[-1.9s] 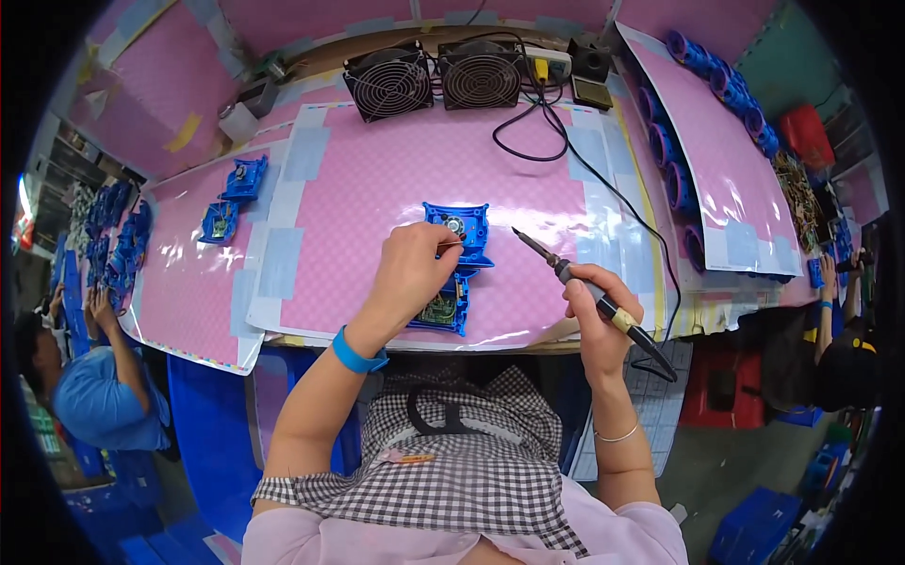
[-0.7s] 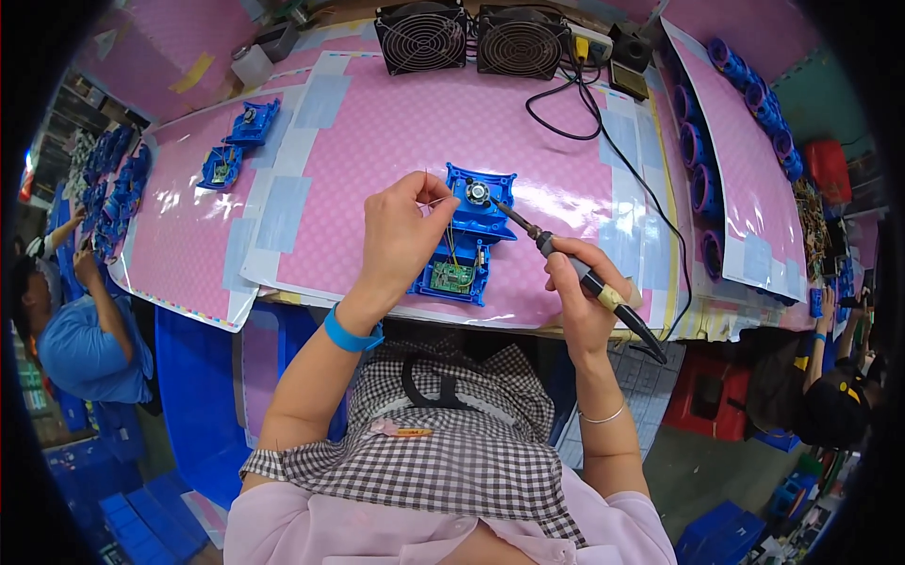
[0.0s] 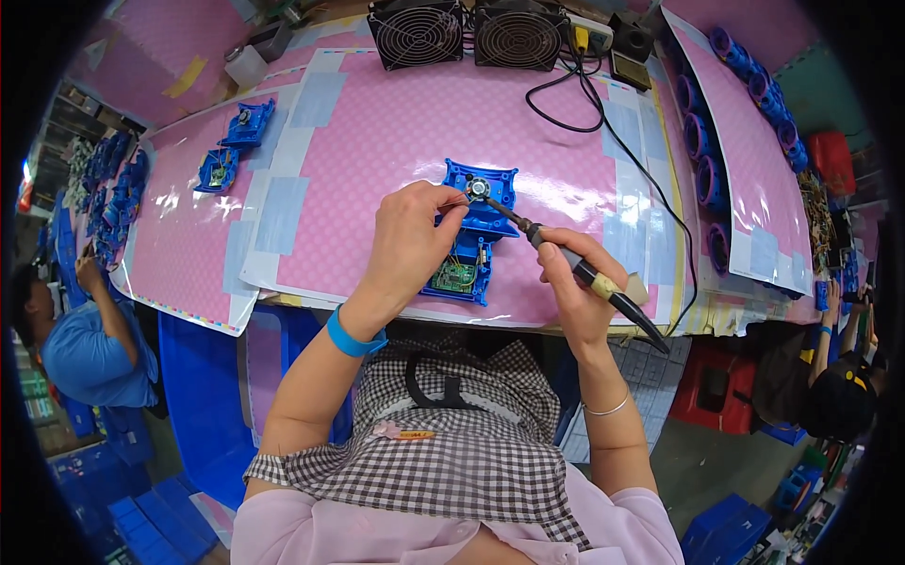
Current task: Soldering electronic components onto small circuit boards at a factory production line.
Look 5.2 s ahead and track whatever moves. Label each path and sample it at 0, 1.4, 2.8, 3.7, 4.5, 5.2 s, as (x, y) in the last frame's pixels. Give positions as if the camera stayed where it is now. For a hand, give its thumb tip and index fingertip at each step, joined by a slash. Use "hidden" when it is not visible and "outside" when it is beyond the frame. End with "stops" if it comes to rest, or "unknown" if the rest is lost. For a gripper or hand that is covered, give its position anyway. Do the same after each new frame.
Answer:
soldering iron: (554, 247) hidden (583, 187) (566, 258) (561, 249) (587, 246)
blue housing half with speaker: (481, 194) (338, 148) (212, 145) stops
blue housing half with circuit board: (460, 271) (288, 192) (192, 192) stops
blue housing half with speaker: hidden hidden (530, 148) (492, 187) stops
blue housing half with circuit board: hidden hidden (503, 245) (478, 262) stops
thin solder wire: (452, 206) hidden hidden (458, 191) (470, 197) hidden
left hand: (461, 209)/(459, 198) (329, 208)/(326, 193) (473, 237)/(451, 234) (427, 194)/(439, 183) (452, 204)/(458, 194) (479, 206)/(489, 196)
right hand: (542, 248)/(544, 230) (756, 91)/(776, 95) (553, 194)/(567, 184) (561, 258)/(559, 239) (552, 248)/(551, 227) (580, 245)/(579, 229)

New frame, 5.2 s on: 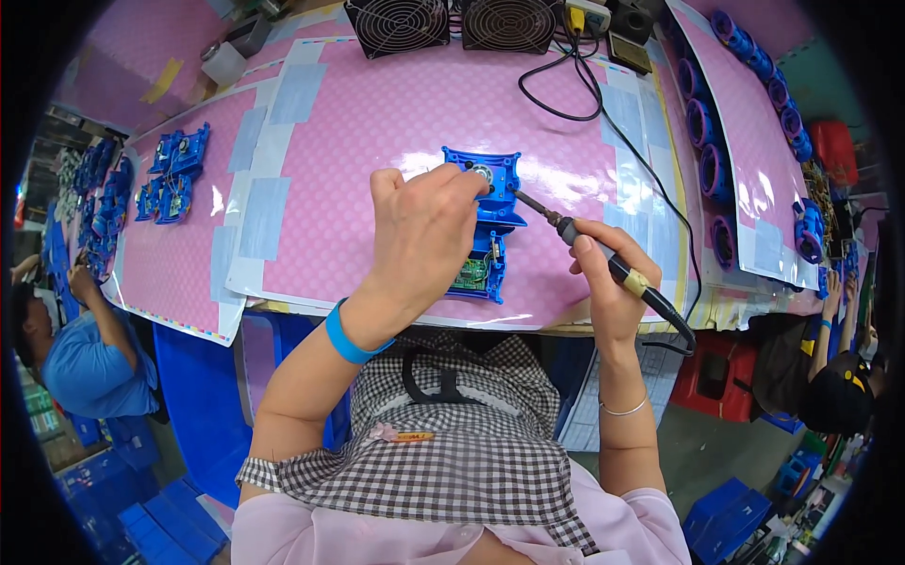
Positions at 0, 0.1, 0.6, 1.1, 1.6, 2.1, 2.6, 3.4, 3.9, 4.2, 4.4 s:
soldering iron: (587, 243) (584, 244) (575, 244) (587, 242) (577, 243) (580, 245) (591, 249) (603, 253) (592, 250) (562, 246) (557, 245)
left hand: (470, 202)/(480, 191) (475, 199)/(484, 190) (482, 193)/(493, 189) (446, 186)/(428, 181) (476, 200)/(474, 189) (483, 206)/(480, 197) (482, 205)/(480, 197) (479, 203)/(477, 203) (466, 197)/(464, 185) stops
right hand: (579, 242)/(578, 224) (577, 242)/(575, 224) (570, 242)/(565, 225) (582, 238)/(579, 222) (572, 240)/(568, 224) (573, 243)/(571, 226) (584, 246)/(582, 231) (602, 249)/(599, 233) (588, 246)/(586, 228) (555, 245)/(552, 227) (549, 240)/(546, 224)

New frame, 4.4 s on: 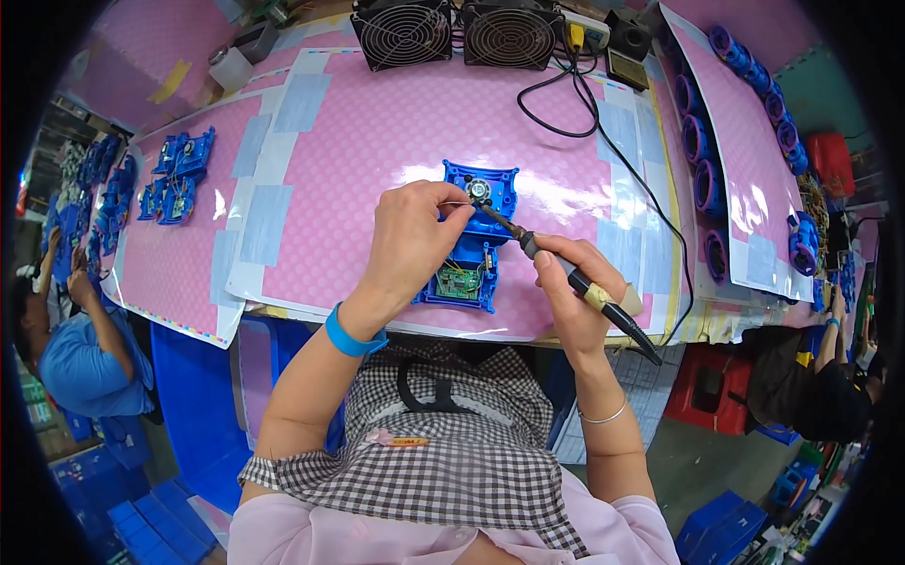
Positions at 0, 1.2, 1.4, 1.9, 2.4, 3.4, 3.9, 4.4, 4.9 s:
soldering iron: (550, 258) hidden hidden (750, 256) (757, 232) (610, 210) (525, 220) (608, 264) (583, 259)
blue housing half with speaker: (479, 194) (477, 195) (467, 187) (232, 149) (224, 151) stops
blue housing half with circuit board: (461, 277) (469, 283) (386, 245) (198, 202) stops
blue housing half with speaker: (803, 244) (803, 236) (802, 226) (713, 157) (531, 161) (531, 161) (464, 196) (452, 205) (452, 205)
blue housing half with circuit board: hidden (791, 228) (791, 228) (791, 228) (791, 228) (791, 228) (447, 277) (446, 290) (446, 290)
thin solder wire: (457, 203) hidden hidden hidden hidden hidden hidden (344, 296) (391, 252)
left hand: (465, 209)/(461, 197) (504, 249)/(468, 240) (446, 229)/(438, 230) (226, 186)/(234, 179) (478, 230)/(475, 210) (408, 279)/(388, 288) (423, 289)/(399, 298) (291, 197)/(308, 180) (357, 210)/(364, 188)
right hand: (542, 254)/(541, 238) (793, 237)/(812, 243) (799, 227)/(812, 234) (714, 197)/(745, 174) (746, 185)/(764, 185) (576, 220)/(581, 223) (514, 235)/(509, 225) (626, 280)/(602, 242) (573, 266)/(576, 241)

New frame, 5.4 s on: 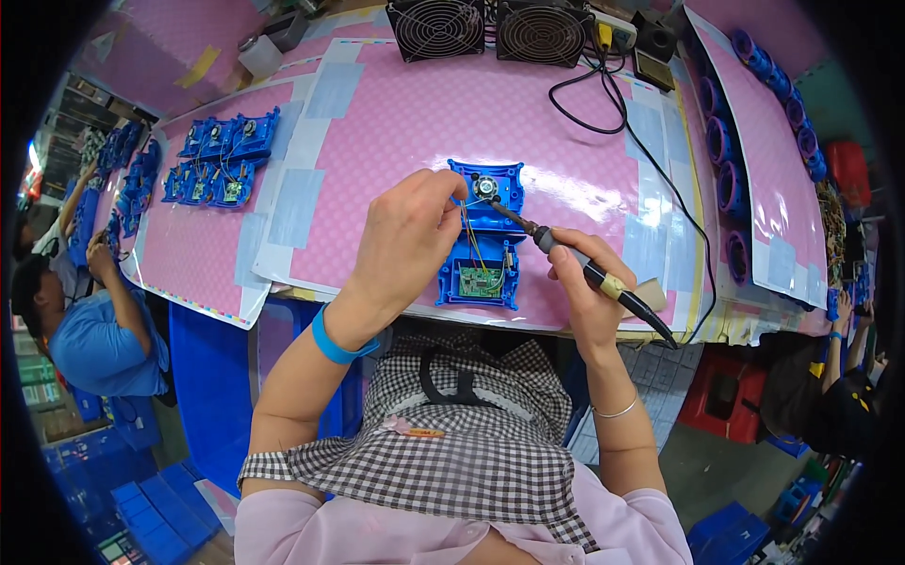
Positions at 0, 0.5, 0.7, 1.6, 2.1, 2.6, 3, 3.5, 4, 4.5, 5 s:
soldering iron: (566, 253) (565, 252) (558, 252) (582, 250) (595, 246) (583, 248) (587, 248) (582, 255) (598, 255) stops
left hand: (448, 209)/(456, 196) (452, 203)/(459, 190) (457, 203)/(466, 191) (489, 200)/(492, 191) (469, 200)/(451, 194) (487, 207)/(484, 196) (488, 216)/(485, 207) stops
right hand: (555, 251)/(555, 229) (553, 251)/(555, 230) (550, 254)/(552, 233) (574, 245)/(571, 228) (588, 244)/(587, 225) (577, 246)/(574, 228) (580, 246)/(580, 228) (576, 253)/(575, 237) (591, 254)/(591, 234) (578, 255)/(581, 236) (581, 255)/(581, 236)

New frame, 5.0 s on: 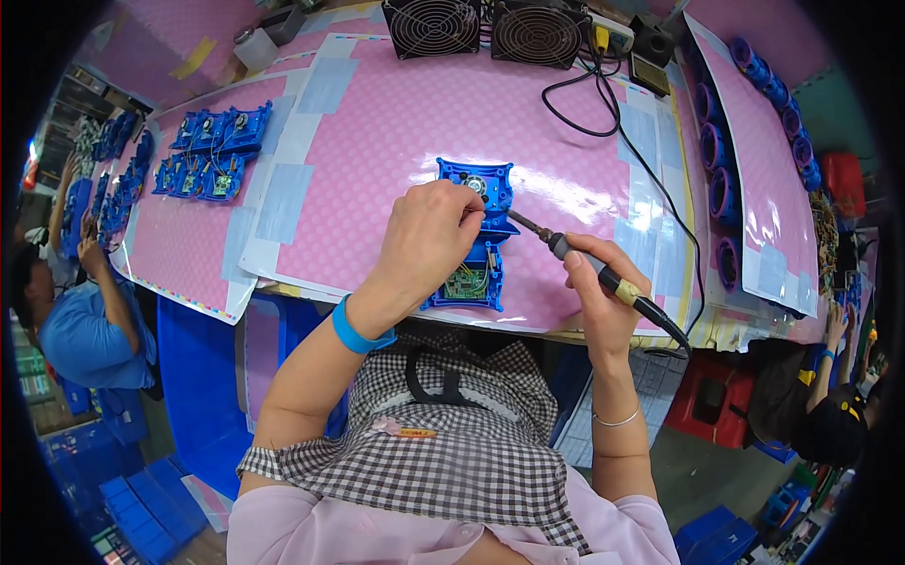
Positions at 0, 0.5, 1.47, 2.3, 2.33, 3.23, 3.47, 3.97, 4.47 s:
soldering iron: (580, 258) (595, 260) (565, 259) (595, 249) (602, 248) (339, 179) (370, 170) (810, 306) (771, 260)
blue housing half with speaker: (477, 192) (477, 192) (477, 192) (477, 192) (477, 192) (330, 142) (285, 123) stops
blue housing half with circuit board: (467, 277) (467, 277) (467, 277) (467, 277) (467, 277) (318, 208) (253, 177) stops
blue housing half with speaker: hidden hidden (812, 265) (812, 265) (812, 265) (812, 265) (812, 265) (819, 259) (786, 199)
blue housing half with circuit board: hidden hidden hidden hidden hidden hidden hidden (813, 275) (788, 216)
left hand: (476, 215)/(474, 206) (476, 215)/(473, 206) (457, 204)/(451, 195) (465, 207)/(458, 196) (465, 207)/(457, 196) (227, 238)/(259, 271) (295, 237)/(312, 232) (246, 211)/(261, 202) (327, 211)/(333, 228)
right hand: (569, 257)/(570, 238) (590, 258)/(591, 241) (556, 255)/(557, 236) (585, 251)/(587, 232) (592, 252)/(594, 233) (327, 230)/(332, 191) (327, 204)/(348, 177) (807, 271)/(819, 292) (777, 222)/(790, 228)

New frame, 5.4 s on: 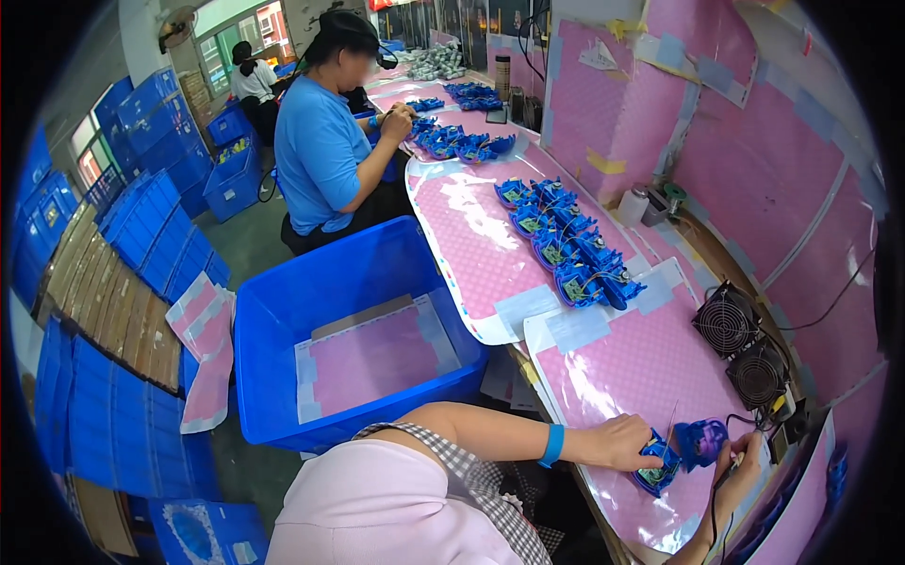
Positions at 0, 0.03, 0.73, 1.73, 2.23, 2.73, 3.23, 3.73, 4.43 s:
soldering iron: (733, 463) (732, 463) (673, 489) (667, 497) (666, 496) (673, 505) stops
blue housing half with speaker: (699, 442) (700, 442) (664, 434) (677, 435) stops
blue housing half with circuit board: (655, 468) (656, 467) (631, 465) stops
left hand: (650, 459)/(630, 450) (651, 461)/(631, 450) (625, 454)/(609, 445) (650, 423)/(658, 422) (655, 425)/(661, 422) (660, 437)/(667, 435) (666, 432)/(673, 428) (660, 416)/(659, 406) (660, 443)/(658, 442)
right hand: (727, 446)/(734, 452) (727, 442)/(735, 450) (675, 471)/(676, 469) (664, 493)/(671, 481) (666, 493)/(673, 481) (673, 499)/(680, 489) stops

